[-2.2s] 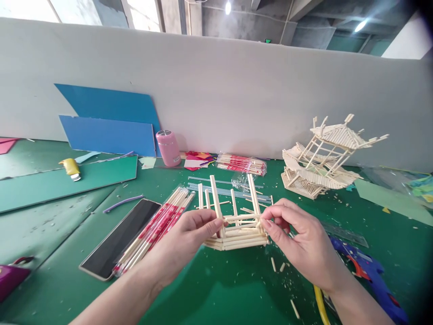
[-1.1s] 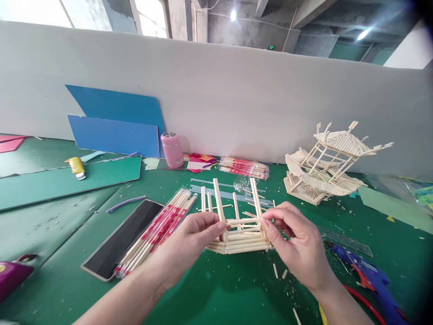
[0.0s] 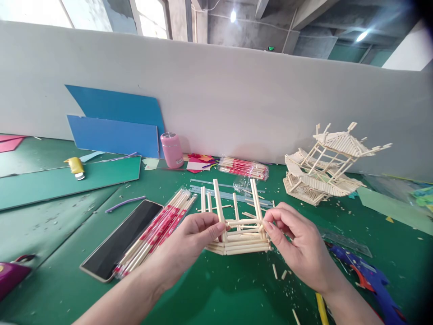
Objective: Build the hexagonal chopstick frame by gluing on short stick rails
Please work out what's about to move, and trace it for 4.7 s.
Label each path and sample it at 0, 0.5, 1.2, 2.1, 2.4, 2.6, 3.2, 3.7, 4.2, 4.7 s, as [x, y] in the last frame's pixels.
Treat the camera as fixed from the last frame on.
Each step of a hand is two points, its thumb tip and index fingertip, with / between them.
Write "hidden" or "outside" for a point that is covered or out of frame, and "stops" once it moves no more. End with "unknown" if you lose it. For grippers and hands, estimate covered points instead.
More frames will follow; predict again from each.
hexagonal chopstick frame: [237, 230] [237, 230] [236, 231] [236, 232] [236, 233] [237, 233] [237, 233] [237, 234] [239, 230] [248, 232]
left hand: [230, 222]/[228, 239] [230, 220]/[229, 238] [230, 221]/[229, 238] [231, 222]/[229, 240] [230, 221]/[228, 240] [231, 224]/[230, 242] [232, 221]/[230, 242] [232, 222]/[231, 243] [231, 225]/[227, 241] [239, 229]/[234, 242]
right hand: [267, 225]/[269, 234] [267, 224]/[266, 230] [269, 221]/[266, 211] [263, 228]/[261, 225] [264, 227]/[262, 225] [263, 229]/[262, 227] [263, 228]/[261, 225] [263, 229]/[261, 227] [308, 235]/[305, 228] [281, 269]/[276, 263]

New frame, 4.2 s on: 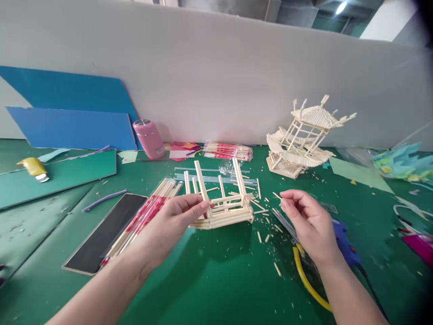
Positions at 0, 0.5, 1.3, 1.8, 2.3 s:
hexagonal chopstick frame: [221, 207] [229, 207] stops
short wooden stick piece: [259, 237] [263, 238] hidden hidden [249, 268]
left hand: [212, 203]/[210, 219] [219, 206]/[217, 219] [222, 205]/[221, 219] stops
right hand: [283, 203]/[281, 198] [264, 236]/[260, 232] [263, 246]/[265, 252] [263, 243]/[253, 245] [260, 264]/[249, 259]

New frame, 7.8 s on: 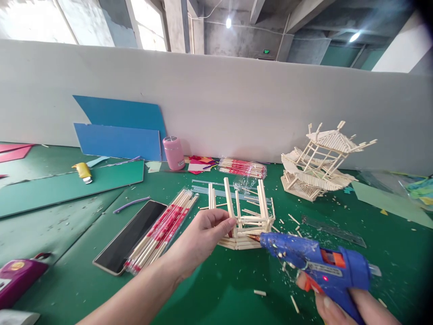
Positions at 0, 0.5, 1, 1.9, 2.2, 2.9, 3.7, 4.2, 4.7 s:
short wooden stick piece: [260, 292] [260, 292] [260, 292] hidden hidden [269, 284] [248, 224] stops

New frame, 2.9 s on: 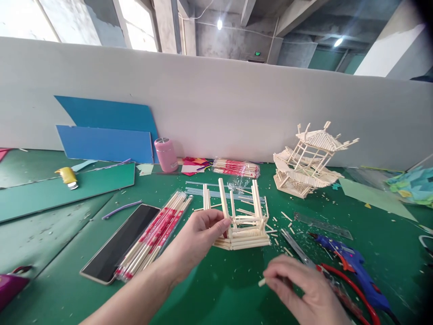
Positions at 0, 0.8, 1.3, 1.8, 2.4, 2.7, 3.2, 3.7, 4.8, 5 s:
hexagonal chopstick frame: [239, 228] [235, 230] [235, 229] [235, 230] [235, 230] [235, 231] [235, 231] [237, 231] [243, 238] [243, 238]
short wooden stick piece: [263, 282] [241, 223] [239, 223] [238, 223] hidden hidden hidden hidden hidden hidden
left hand: [235, 217]/[231, 235] [238, 218]/[234, 235] [238, 219]/[235, 234] [237, 221]/[234, 236] [237, 221]/[235, 236] [235, 222]/[235, 237] [236, 222]/[236, 237] [237, 223]/[235, 238] [249, 240]/[245, 258] [249, 240]/[245, 259]
right hand: [268, 279]/[266, 285] [252, 232]/[242, 230] [249, 231]/[240, 228] [247, 230]/[239, 225] [248, 233]/[250, 215] [246, 232]/[243, 215] [246, 230]/[242, 218] [257, 234]/[261, 238] [260, 250]/[258, 260] [259, 249]/[259, 259]

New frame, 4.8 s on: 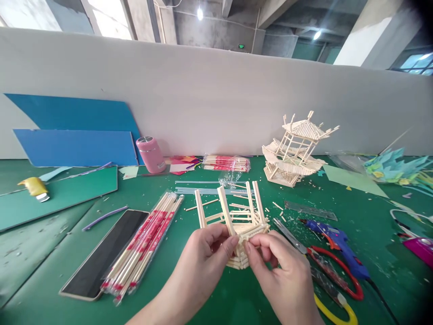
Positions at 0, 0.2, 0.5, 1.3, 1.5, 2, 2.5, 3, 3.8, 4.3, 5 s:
hexagonal chopstick frame: [235, 234] [235, 234] [235, 235] [229, 235] [228, 234] [228, 234] [228, 235] [227, 236] [236, 247] [241, 277] [222, 260]
left hand: [241, 235]/[239, 254] [241, 235]/[238, 255] [240, 235]/[237, 254] [227, 226]/[227, 243] [228, 226]/[227, 242] [228, 226]/[228, 243] [229, 227]/[228, 245] [229, 227]/[229, 243] [224, 243]/[227, 256] [228, 320]/[232, 323] [243, 302]/[248, 306]
right hand: [252, 244]/[252, 254] [252, 243]/[252, 253] [251, 243]/[252, 253] [261, 240]/[268, 229] [240, 234]/[241, 220] [238, 230]/[237, 230] [238, 232]/[237, 231] [241, 237]/[240, 230] [299, 246]/[291, 267] [263, 236]/[260, 227] [254, 209]/[253, 202]

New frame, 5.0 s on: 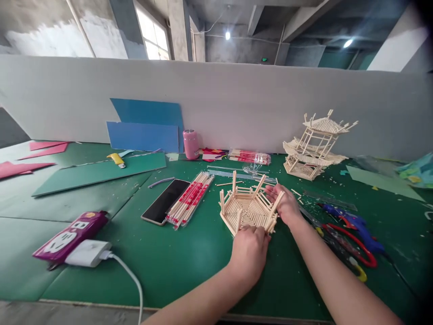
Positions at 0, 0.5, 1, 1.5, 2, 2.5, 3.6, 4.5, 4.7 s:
hexagonal chopstick frame: [248, 210] [248, 213] [248, 211] [247, 209] [245, 205] [243, 204] [250, 198] [251, 190] [251, 190]
left hand: [264, 240]/[267, 245] [230, 253]/[233, 256] [231, 236]/[233, 232] [239, 227]/[242, 234] [238, 225]/[241, 228] [236, 225]/[241, 227] [248, 204]/[245, 217] [240, 180]/[238, 183] [240, 179]/[238, 188]

